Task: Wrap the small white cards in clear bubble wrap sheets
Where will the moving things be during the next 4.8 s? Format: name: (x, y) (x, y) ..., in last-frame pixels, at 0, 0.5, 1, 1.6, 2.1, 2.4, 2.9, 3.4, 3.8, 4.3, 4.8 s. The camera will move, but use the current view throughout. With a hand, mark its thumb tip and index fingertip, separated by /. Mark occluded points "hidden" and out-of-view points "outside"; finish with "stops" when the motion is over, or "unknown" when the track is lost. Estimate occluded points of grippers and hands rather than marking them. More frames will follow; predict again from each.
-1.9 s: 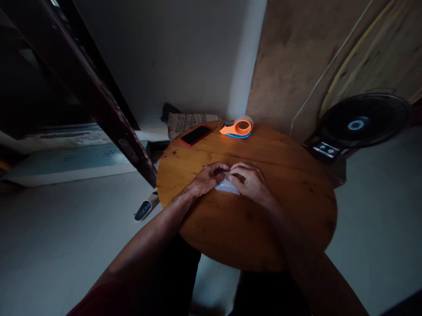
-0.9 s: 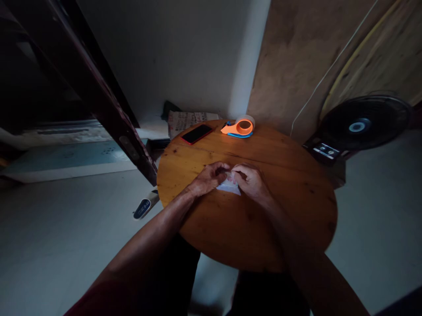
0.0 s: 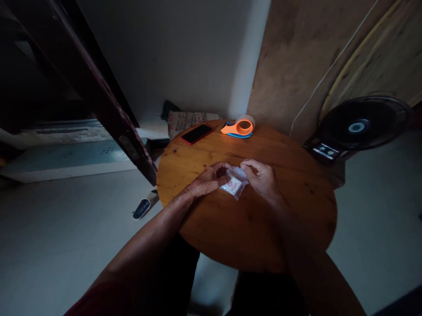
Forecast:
small white card box: (233, 185) (234, 186) (234, 185) (234, 185) (234, 185) (234, 185) (236, 188) (236, 190) (236, 193) (236, 195) (236, 187)
right hand: (244, 166)/(240, 169) (244, 166)/(240, 170) (241, 171)/(237, 175) (243, 168)/(240, 173) (243, 166)/(240, 170) (241, 170)/(240, 167) (243, 164)/(240, 168) (249, 161)/(247, 160) (259, 157)/(261, 154) (238, 176)/(238, 168) (253, 170)/(248, 164)

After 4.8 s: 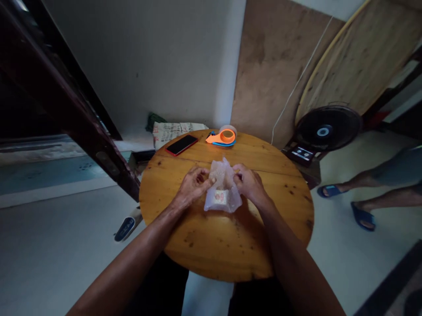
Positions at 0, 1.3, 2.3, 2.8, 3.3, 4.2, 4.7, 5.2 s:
clear bubble wrap sheet: (222, 187) (221, 183) (220, 184) (216, 190) (216, 188) (218, 198) (207, 204) (205, 204)
left hand: (215, 181)/(211, 175) (201, 177)/(198, 173) (211, 190)/(214, 187) (198, 241)/(209, 243) (215, 221)/(219, 223) (226, 247)/(233, 239) (225, 246)/(230, 240) (226, 245)/(229, 238)
right hand: (236, 177)/(232, 171) (243, 171)/(239, 167) (242, 175)/(240, 170) (242, 174)/(241, 170) (242, 175)/(240, 172) (244, 179)/(240, 176) (253, 236)/(250, 225) (256, 264)/(251, 244)

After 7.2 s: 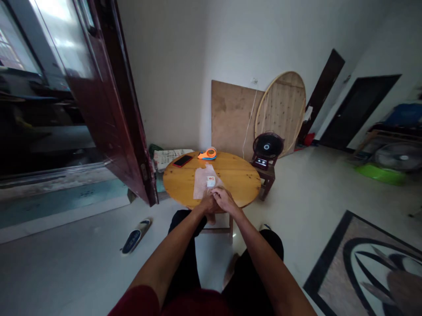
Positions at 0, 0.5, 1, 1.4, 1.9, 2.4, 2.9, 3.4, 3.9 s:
small white card box: (211, 182) (211, 181) (214, 177) (235, 178) (236, 178) (232, 178) stops
right hand: (216, 194)/(211, 193) (214, 186)/(214, 178) (213, 180)/(215, 174) (235, 181)/(238, 174) (239, 182)/(239, 176) (235, 182)/(236, 174) (240, 179)/(241, 175) (238, 192)/(239, 187) (204, 182)/(202, 182)

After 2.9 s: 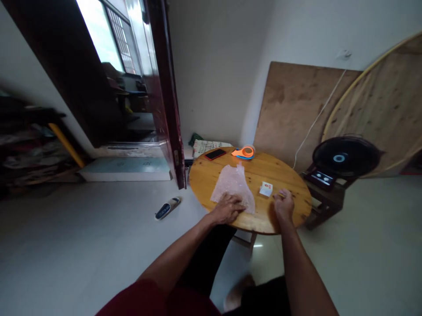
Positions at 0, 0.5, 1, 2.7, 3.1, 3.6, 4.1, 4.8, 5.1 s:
small white card box: (266, 189) (266, 189) (266, 189) (264, 189) (231, 179) (243, 182) (238, 184) stops
left hand: (237, 212)/(246, 209) (237, 213)/(245, 212) (239, 213)/(245, 209) (240, 198)/(241, 185) (239, 197)/(242, 181) (229, 182)/(233, 176) (227, 182)/(231, 182) stops
right hand: (276, 194)/(280, 189) (267, 210)/(272, 205) (227, 184)/(225, 183) (264, 192)/(263, 184) (230, 179)/(229, 171) (240, 183)/(242, 176) (238, 187)/(241, 180) stops

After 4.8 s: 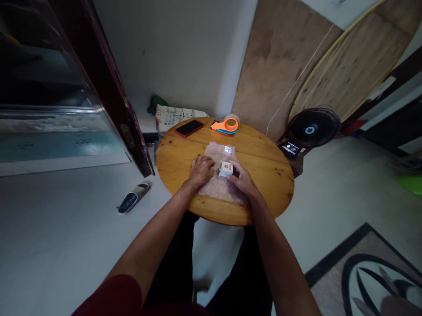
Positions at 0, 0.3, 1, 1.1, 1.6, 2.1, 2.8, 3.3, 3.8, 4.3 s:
clear bubble wrap sheet: (220, 176) (220, 173) (224, 176) (225, 176) (225, 175) (231, 165) (228, 165) (228, 164) (223, 163) (220, 163)
left hand: (211, 168)/(216, 165) (211, 168)/(215, 165) (214, 195)/(220, 185) (215, 195)/(219, 188) (218, 193)/(218, 194) (222, 161)/(223, 161) (225, 163)/(223, 164) (225, 164)/(222, 165) (225, 163)/(222, 165) (212, 163)/(213, 158)
right hand: (228, 176)/(227, 162) (229, 177)/(229, 160) (235, 172)/(235, 160) (232, 175)/(233, 160) (229, 175)/(229, 162) (245, 170)/(242, 158) (239, 169)/(237, 169) (238, 170)/(238, 170) (229, 172)/(226, 168) (227, 172)/(224, 168)

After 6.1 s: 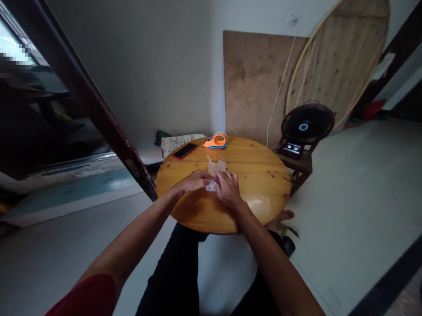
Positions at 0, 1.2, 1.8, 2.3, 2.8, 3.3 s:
left hand: (210, 184)/(212, 186) (214, 189)/(216, 188) (216, 190)/(221, 186) (217, 190)/(222, 183) (214, 190)/(218, 187) (215, 183)/(217, 186)
right hand: (215, 183)/(214, 174) (227, 176)/(229, 173) (224, 178)/(224, 171) (220, 183)/(220, 173) (219, 184)/(219, 174) (217, 186)/(216, 175)

